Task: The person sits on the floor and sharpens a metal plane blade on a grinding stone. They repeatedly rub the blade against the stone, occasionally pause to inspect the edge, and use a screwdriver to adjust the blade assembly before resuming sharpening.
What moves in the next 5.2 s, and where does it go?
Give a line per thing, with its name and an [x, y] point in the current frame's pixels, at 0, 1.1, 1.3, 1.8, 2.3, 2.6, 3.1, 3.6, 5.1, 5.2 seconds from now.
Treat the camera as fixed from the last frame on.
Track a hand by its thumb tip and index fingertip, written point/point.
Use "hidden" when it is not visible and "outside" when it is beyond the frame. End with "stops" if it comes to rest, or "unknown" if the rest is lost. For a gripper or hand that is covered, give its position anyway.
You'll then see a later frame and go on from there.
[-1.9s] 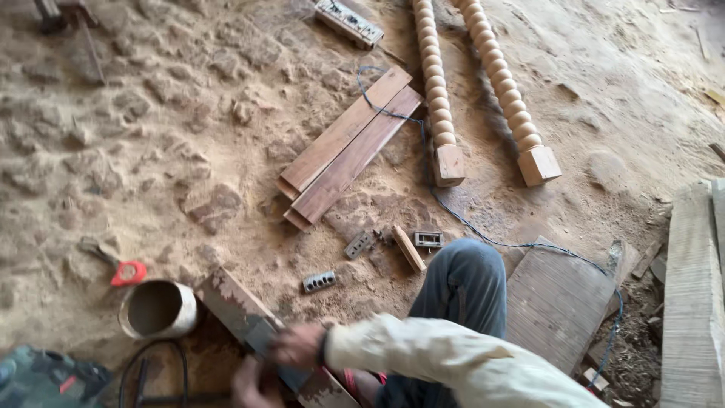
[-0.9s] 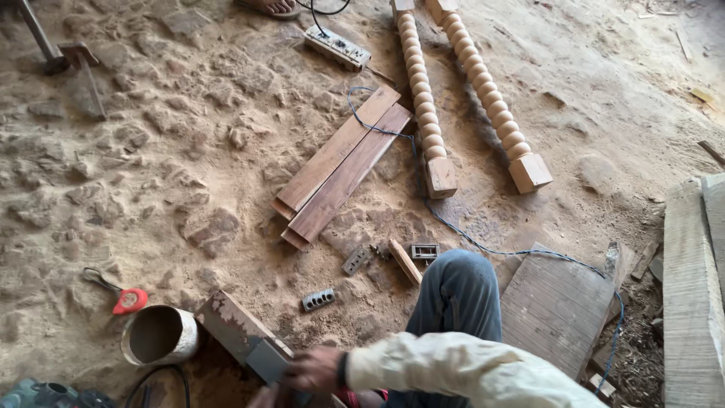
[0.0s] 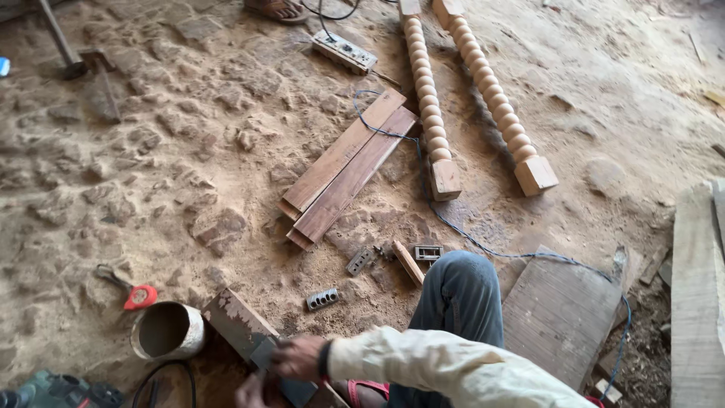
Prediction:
metal plane blade in holder: [268, 369] [283, 396] [272, 361] [269, 357] [258, 356] [278, 388] [286, 392] [292, 375] [287, 379] [274, 366]
left hand: [268, 369]/[262, 358] [275, 367]/[268, 353] [275, 369]/[269, 355] [272, 374]/[263, 360] [256, 376]/[242, 368] [271, 373]/[259, 363] [283, 384]/[274, 367] [292, 369]/[286, 355] [285, 397]/[277, 378] [271, 392]/[265, 372]
right hand: [280, 366]/[273, 364] [304, 394]/[294, 391] [289, 372]/[279, 371] [289, 370]/[276, 366] [276, 356]/[265, 345] [296, 386]/[282, 376] [305, 392]/[293, 385] [311, 379]/[295, 371] [311, 371]/[288, 372] [297, 369]/[279, 365]

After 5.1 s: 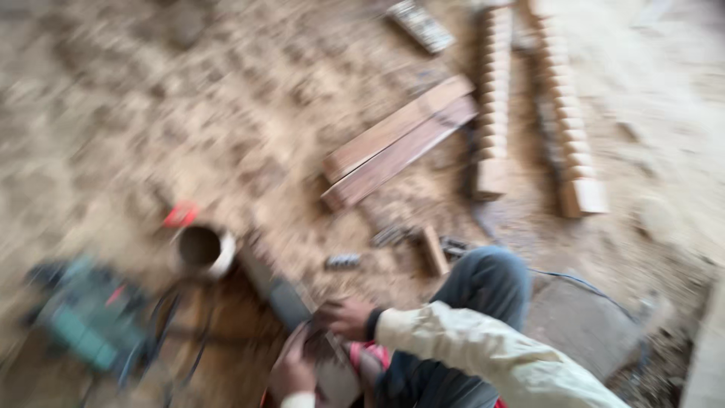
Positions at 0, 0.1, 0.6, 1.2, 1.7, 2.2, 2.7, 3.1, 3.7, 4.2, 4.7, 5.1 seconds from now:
metal plane blade in holder: [313, 326] [304, 312] [309, 320] [298, 308] [290, 317] [295, 304] [296, 307] [292, 320] [281, 307] [286, 314] [285, 312] [311, 330]
left hand: [308, 341]/[305, 322] [297, 333]/[295, 315] [307, 314]/[306, 303] [299, 312]/[299, 299] [308, 310]/[307, 297] [289, 315]/[283, 304] [299, 323]/[291, 311] [294, 337]/[287, 323] [282, 314]/[272, 303] [283, 321]/[273, 311] [282, 322]/[275, 313] [295, 338]/[288, 323]
right hand: [335, 328]/[315, 321] [323, 322]/[309, 312] [315, 322]/[310, 317] [307, 321]/[300, 315] [300, 325]/[296, 322] [320, 310]/[318, 309] [307, 316]/[295, 306] [301, 323]/[293, 323] [289, 311]/[280, 304] [294, 316]/[286, 309] [299, 308]/[294, 305] [310, 327]/[302, 317]

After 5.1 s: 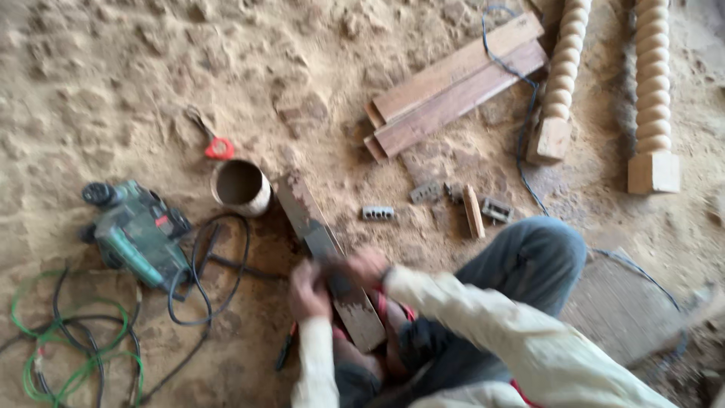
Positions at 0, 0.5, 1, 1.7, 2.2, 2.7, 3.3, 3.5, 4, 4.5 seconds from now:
metal plane blade in holder: [334, 271] [338, 271] [332, 270] [315, 238] [317, 242] [320, 240] [318, 232] [336, 286] [330, 278] [330, 286]
left hand: [318, 276]/[312, 262] [322, 280]/[324, 266] [317, 286]/[318, 267] [313, 251]/[306, 236] [315, 254]/[311, 237] [316, 252]/[312, 237] [312, 247]/[312, 244] [325, 295]/[328, 279] [322, 287]/[326, 270] [329, 301]/[327, 284]
right hand: [333, 268]/[326, 258] [347, 265]/[337, 259] [348, 269]/[336, 262] [327, 233]/[316, 225] [329, 232]/[318, 229] [330, 235]/[323, 231] [329, 229]/[319, 228] [347, 273]/[333, 271] [340, 270]/[327, 267] [336, 279]/[331, 280]

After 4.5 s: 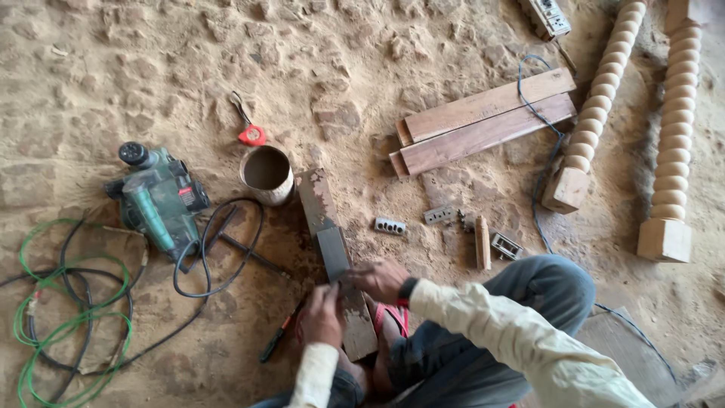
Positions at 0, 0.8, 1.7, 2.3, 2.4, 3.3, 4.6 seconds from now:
metal plane blade in holder: [342, 282] [331, 256] [331, 260] [326, 247] [325, 246] [323, 251] [348, 283]
left hand: [338, 296]/[339, 280] [327, 258]/[323, 249] [321, 268]/[314, 258] [323, 255]/[317, 245] [325, 259]/[319, 249] [325, 258]/[315, 251] [328, 291]/[340, 271]
right hand: [349, 276]/[343, 277] [340, 247]/[334, 243] [343, 260]/[336, 258] [337, 245]/[329, 244] [336, 248]/[332, 245] [335, 253]/[334, 250] [364, 274]/[355, 269]

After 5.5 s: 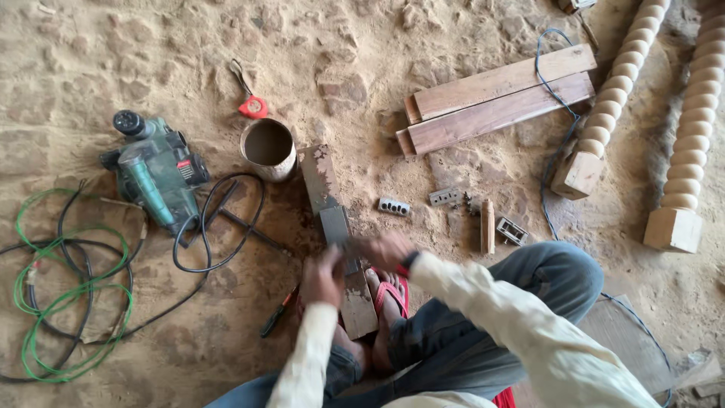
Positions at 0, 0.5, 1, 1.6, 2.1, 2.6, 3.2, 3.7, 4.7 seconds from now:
left hand: [341, 265]/[338, 248] [331, 250]/[323, 255] [350, 272]/[343, 249] [366, 272]/[352, 263] [339, 262]/[347, 250] [337, 261]/[349, 250] [337, 253]/[335, 245] [342, 256]/[335, 242] [340, 266]/[348, 256]
right hand: [360, 244]/[347, 241] [356, 236]/[344, 232] [351, 246]/[345, 236] [359, 257]/[350, 257] [361, 259]/[354, 252] [355, 272]/[355, 261] [348, 266]/[346, 248] [348, 271]/[350, 257] [352, 271]/[351, 255]

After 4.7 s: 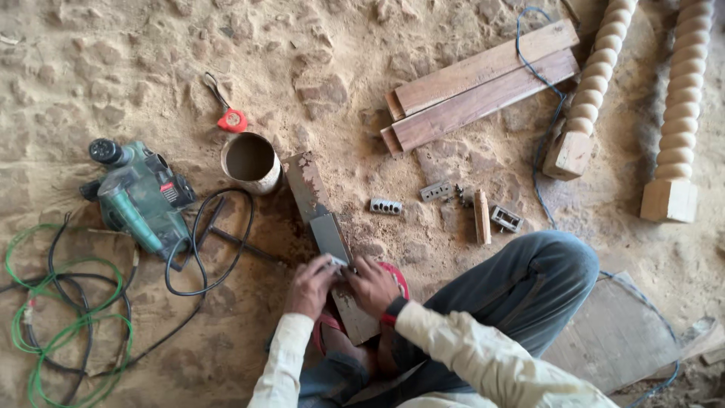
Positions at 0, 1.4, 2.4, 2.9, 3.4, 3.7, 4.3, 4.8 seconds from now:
metal plane blade in holder: [339, 264] [329, 252] [334, 258] [336, 251] [320, 221] [320, 225] [253, 148] [248, 126]
left hand: [330, 275]/[338, 264] [318, 265]/[330, 257] [321, 264]/[336, 256] [330, 264]/[335, 256] [316, 228]/[305, 210] [320, 223]/[295, 213] [261, 157]/[245, 155] [251, 129]/[240, 123]
right hand: [343, 279]/[341, 262] [336, 276]/[333, 256] [336, 278]/[339, 260] [337, 276]/[340, 258] [337, 238]/[328, 227] [336, 251]/[327, 234] [395, 255]/[391, 234] [381, 263]/[375, 243]

